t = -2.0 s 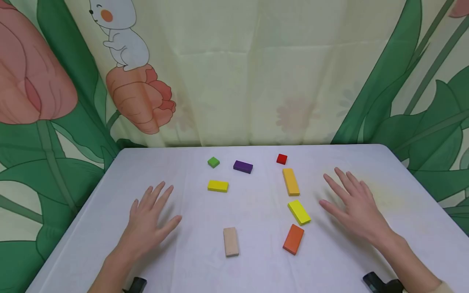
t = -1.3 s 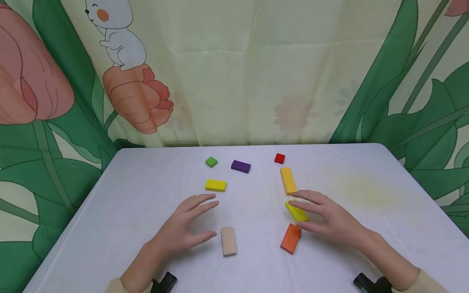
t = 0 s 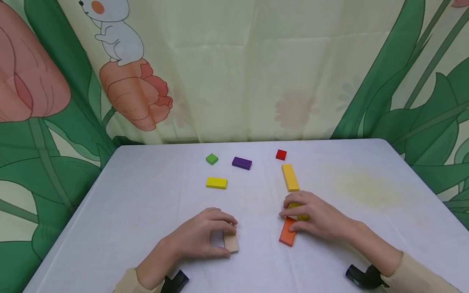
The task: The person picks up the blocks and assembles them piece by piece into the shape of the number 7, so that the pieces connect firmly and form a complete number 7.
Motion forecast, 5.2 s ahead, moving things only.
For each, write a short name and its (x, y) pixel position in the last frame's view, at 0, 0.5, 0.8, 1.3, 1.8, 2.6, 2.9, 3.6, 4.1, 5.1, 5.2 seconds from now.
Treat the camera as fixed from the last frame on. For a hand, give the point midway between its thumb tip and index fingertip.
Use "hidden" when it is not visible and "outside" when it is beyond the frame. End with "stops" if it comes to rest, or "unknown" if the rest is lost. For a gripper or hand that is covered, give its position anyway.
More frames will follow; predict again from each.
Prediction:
natural wood block: (231, 240) (233, 237) (238, 232) (243, 227) (246, 223) (245, 222) (245, 222) (246, 222) (250, 223) (256, 220) (256, 220)
red-orange block: (289, 232) (280, 222) (274, 217) (269, 210) (265, 203) (265, 203) (265, 203) (264, 202) (261, 198) (257, 196) (257, 196)
left hand: (235, 247) (237, 243) (243, 237) (247, 231) (250, 227) (249, 229) (248, 229) (249, 228) (253, 228) (258, 226) (259, 227)
right hand: (287, 226) (279, 216) (273, 211) (268, 204) (263, 197) (264, 195) (265, 197) (264, 198) (261, 193) (258, 192) (258, 192)

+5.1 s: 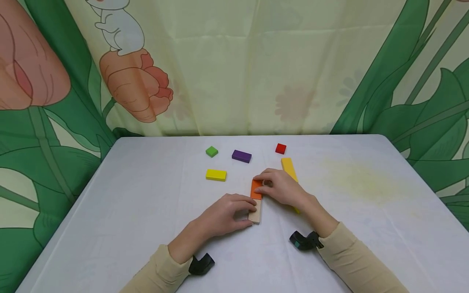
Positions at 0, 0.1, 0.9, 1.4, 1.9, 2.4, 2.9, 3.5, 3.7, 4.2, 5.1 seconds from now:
natural wood block: (255, 213) (255, 213) (256, 213) (256, 213) (256, 217) (257, 222) stops
left hand: (257, 219) (257, 219) (259, 219) (259, 219) (259, 223) (260, 228) stops
right hand: (257, 186) (257, 186) (257, 186) (257, 186) (257, 189) (257, 193) (259, 188) (277, 179) (284, 184) (294, 196) (299, 206)

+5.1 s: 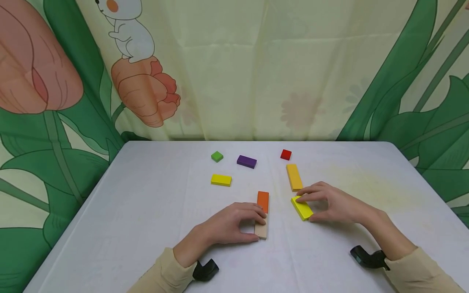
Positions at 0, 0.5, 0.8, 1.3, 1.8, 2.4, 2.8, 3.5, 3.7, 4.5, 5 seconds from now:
bright yellow block: (302, 208) (299, 202) (292, 193) (278, 178) (269, 172) (265, 174) (265, 175) (264, 177) (264, 179) stops
right hand: (303, 212) (301, 207) (295, 196) (282, 181) (273, 176) (268, 177) (267, 176) (266, 174) (265, 176) (264, 180) (264, 180)

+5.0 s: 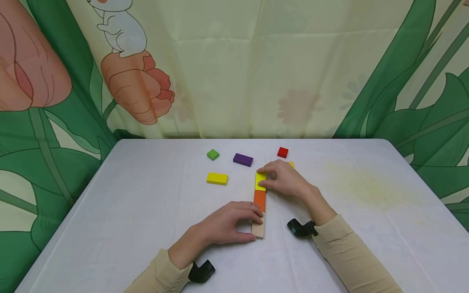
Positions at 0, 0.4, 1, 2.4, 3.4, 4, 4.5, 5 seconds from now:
long amber block: (292, 165) (292, 165) (292, 165) hidden (293, 177) (292, 177) (284, 177) (277, 172)
right hand: (261, 179) (261, 179) (262, 180) (264, 179) (292, 165) (289, 169) (282, 169) (275, 165)

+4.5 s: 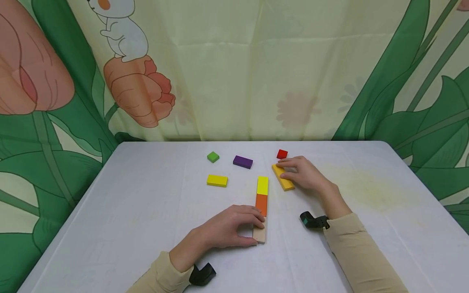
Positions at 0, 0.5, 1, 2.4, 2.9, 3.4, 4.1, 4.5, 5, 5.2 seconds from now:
natural wood block: (259, 233) (259, 232) (259, 233) hidden (259, 233) (260, 236) (261, 244) stops
long amber block: (283, 177) (276, 173) (270, 166) (264, 165) (264, 165) (264, 167) (264, 172) stops
right hand: (282, 171) (274, 167) (270, 160) (264, 159) (264, 160) (263, 162) (264, 166) stops

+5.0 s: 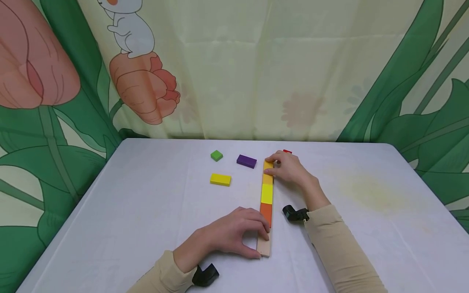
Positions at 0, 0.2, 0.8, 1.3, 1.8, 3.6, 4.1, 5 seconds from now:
small red square block: (287, 152) (287, 152) (287, 152) (287, 152) (287, 154) (270, 154) stops
right hand: (268, 166) (268, 167) (268, 166) (278, 155) (286, 154) (274, 154) (274, 150) (271, 155)

